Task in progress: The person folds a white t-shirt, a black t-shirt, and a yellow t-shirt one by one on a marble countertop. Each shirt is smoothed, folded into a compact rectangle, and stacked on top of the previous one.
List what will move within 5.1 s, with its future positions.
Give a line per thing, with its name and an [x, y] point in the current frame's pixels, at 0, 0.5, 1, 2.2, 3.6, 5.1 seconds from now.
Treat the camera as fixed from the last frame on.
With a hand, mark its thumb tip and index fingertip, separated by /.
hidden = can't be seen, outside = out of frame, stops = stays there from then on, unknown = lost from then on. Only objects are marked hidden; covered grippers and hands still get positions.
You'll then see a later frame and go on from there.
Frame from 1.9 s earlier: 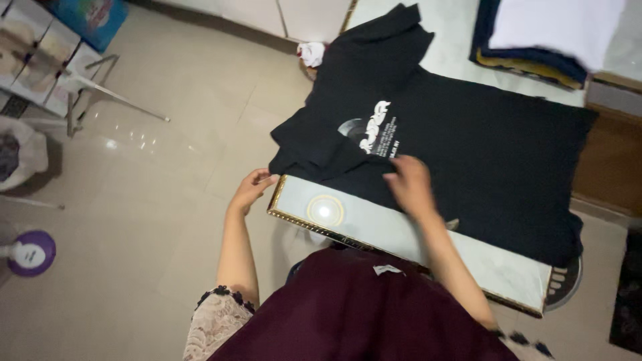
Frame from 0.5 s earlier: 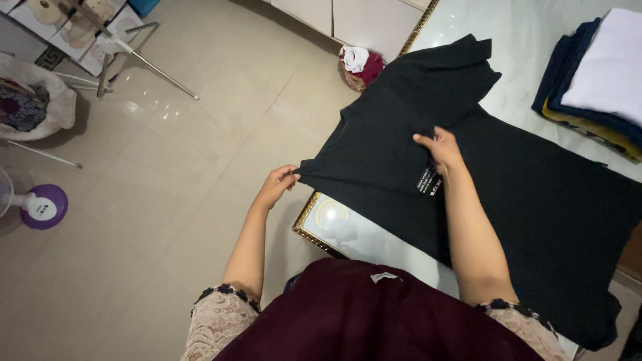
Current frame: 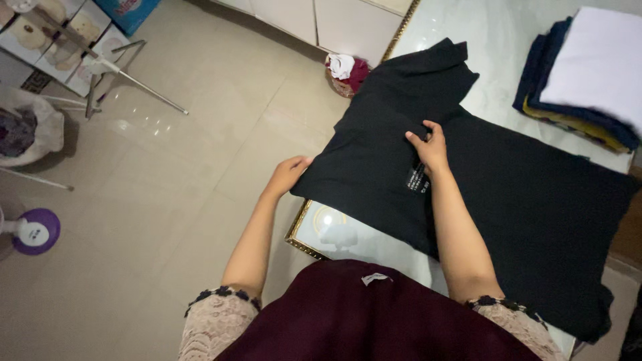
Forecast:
black printed t-shirt: [456, 180] [470, 186] [472, 195] [483, 195] [498, 197] [491, 188]
left hand: [308, 162]/[309, 163] [325, 148]/[322, 148] [319, 167]/[313, 169] [326, 162]/[321, 162] [475, 253]/[485, 226] [380, 191]/[363, 166]
right hand: [408, 135]/[424, 123] [529, 253]/[524, 236] [605, 294]/[618, 293] [597, 340]/[599, 339] [527, 256]/[544, 237] [460, 228]/[480, 205]

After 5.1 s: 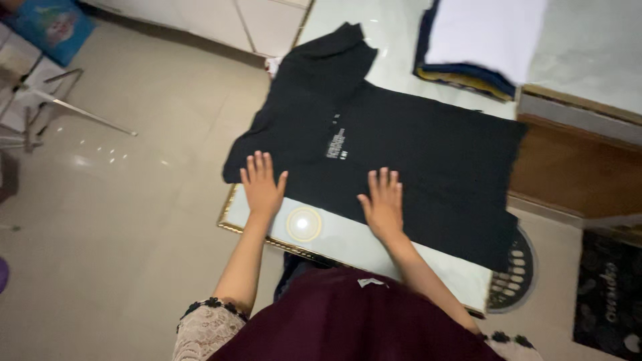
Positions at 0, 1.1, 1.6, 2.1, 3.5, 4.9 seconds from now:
black printed t-shirt: [379, 155] [370, 149] [374, 142] [375, 143] [365, 137] [360, 153]
left hand: [285, 174]/[265, 153] [298, 185]/[299, 159] [298, 151]/[298, 127] [292, 105]/[283, 89] [304, 167]/[307, 144] [285, 69]/[277, 66]
right hand: [362, 196]/[375, 173] [363, 178]/[379, 161] [301, 157]/[304, 135] [347, 119]/[361, 109] [325, 160]/[338, 141] [486, 127]/[490, 122]

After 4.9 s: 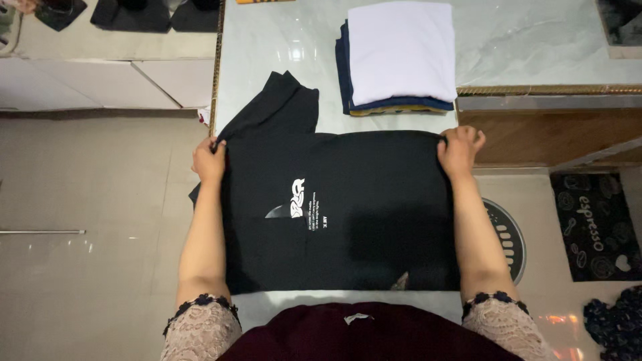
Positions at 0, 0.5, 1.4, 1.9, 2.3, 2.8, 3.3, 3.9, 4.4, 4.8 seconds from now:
black printed t-shirt: [331, 206] [339, 230] [335, 238] [333, 241] [338, 241] [338, 243] [338, 244] [337, 246] [343, 231] [338, 236]
left hand: [224, 144]/[215, 141] [211, 240]/[209, 230] [234, 234]/[219, 210] [275, 311]/[269, 280] [268, 300]/[265, 289] [244, 307]/[238, 297] [246, 320]/[243, 305] [248, 329]/[260, 308] [237, 216]/[237, 223] [278, 240]/[266, 214]
right hand: [442, 143]/[444, 137] [450, 219]/[451, 206] [329, 269]/[309, 251] [312, 296]/[308, 290] [312, 299]/[319, 295] [304, 281]/[303, 276] [308, 291]/[311, 283] [328, 298]/[316, 289] [317, 207]/[320, 205] [281, 236]/[279, 213]

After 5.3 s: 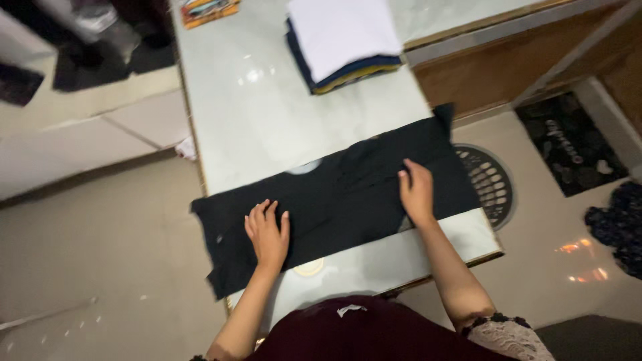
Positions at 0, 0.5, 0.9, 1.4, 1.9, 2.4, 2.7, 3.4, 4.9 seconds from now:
black printed t-shirt: [336, 204] [344, 204] [345, 199] [345, 198] [342, 199] [368, 198] [362, 197] [352, 197] [349, 205]
left hand: [285, 212]/[273, 201] [397, 180]/[389, 154] [389, 178]/[393, 158] [389, 180]/[393, 162] [391, 181]/[395, 165] [398, 179]/[399, 173] [406, 192]/[401, 185] [337, 162]/[333, 151] [464, 213]/[459, 181]
right hand: [402, 172]/[406, 161] [465, 103]/[475, 97] [489, 130]/[477, 131] [461, 111]/[457, 116] [464, 126]/[463, 130] [494, 153]/[492, 146] [498, 179]/[496, 173] [473, 139]/[474, 144] [457, 168]/[438, 178]

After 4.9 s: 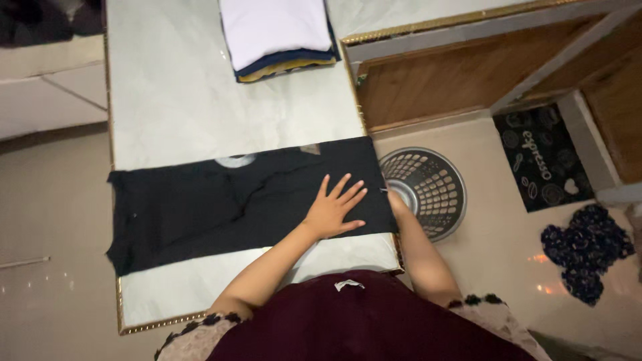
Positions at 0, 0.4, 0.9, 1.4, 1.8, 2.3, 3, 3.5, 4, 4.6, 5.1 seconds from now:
black printed t-shirt: [256, 203] [268, 193] [237, 205] [241, 199] [229, 194] [222, 187] [165, 190] [152, 198] [173, 188] [176, 185] [173, 190]
left hand: [362, 225]/[363, 192] [337, 193]/[332, 171] [246, 181]/[281, 173] [274, 187]/[257, 172] [283, 188]/[265, 165] [342, 216]/[339, 208] [167, 201]/[163, 194] [94, 241]/[93, 245] [92, 187]/[90, 185] [134, 216]/[132, 223] [172, 249]/[164, 248]
right hand: [381, 176]/[365, 184] [406, 179]/[402, 179] [305, 207]/[299, 172] [318, 194]/[319, 171] [302, 170]/[299, 148] [335, 140]/[312, 136] [193, 96]/[191, 88] [99, 155]/[97, 147] [184, 127]/[199, 128] [221, 157]/[238, 164] [231, 183]/[242, 174]

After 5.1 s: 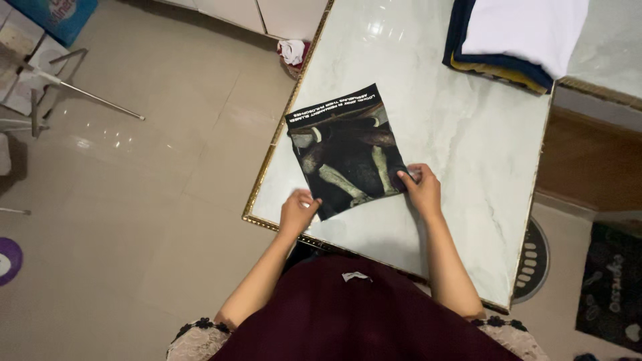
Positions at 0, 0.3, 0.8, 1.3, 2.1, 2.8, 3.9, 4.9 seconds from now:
black printed t-shirt: [346, 152] [344, 154] [342, 155] [339, 150] [457, 130] [567, 3] [559, 6] [582, 21]
left hand: [319, 203]/[309, 197] [361, 173]/[352, 148] [320, 153]/[295, 136] [311, 139]/[297, 119] [416, 110]/[418, 92] outside outside [464, 88]/[460, 74]
right hand: [401, 175]/[412, 171] [357, 176]/[352, 155] [360, 142]/[369, 118] [357, 102]/[369, 82] [498, 140]/[494, 122] [616, 10]/outside [621, 9]/[628, 4] [572, 134]/[597, 124]

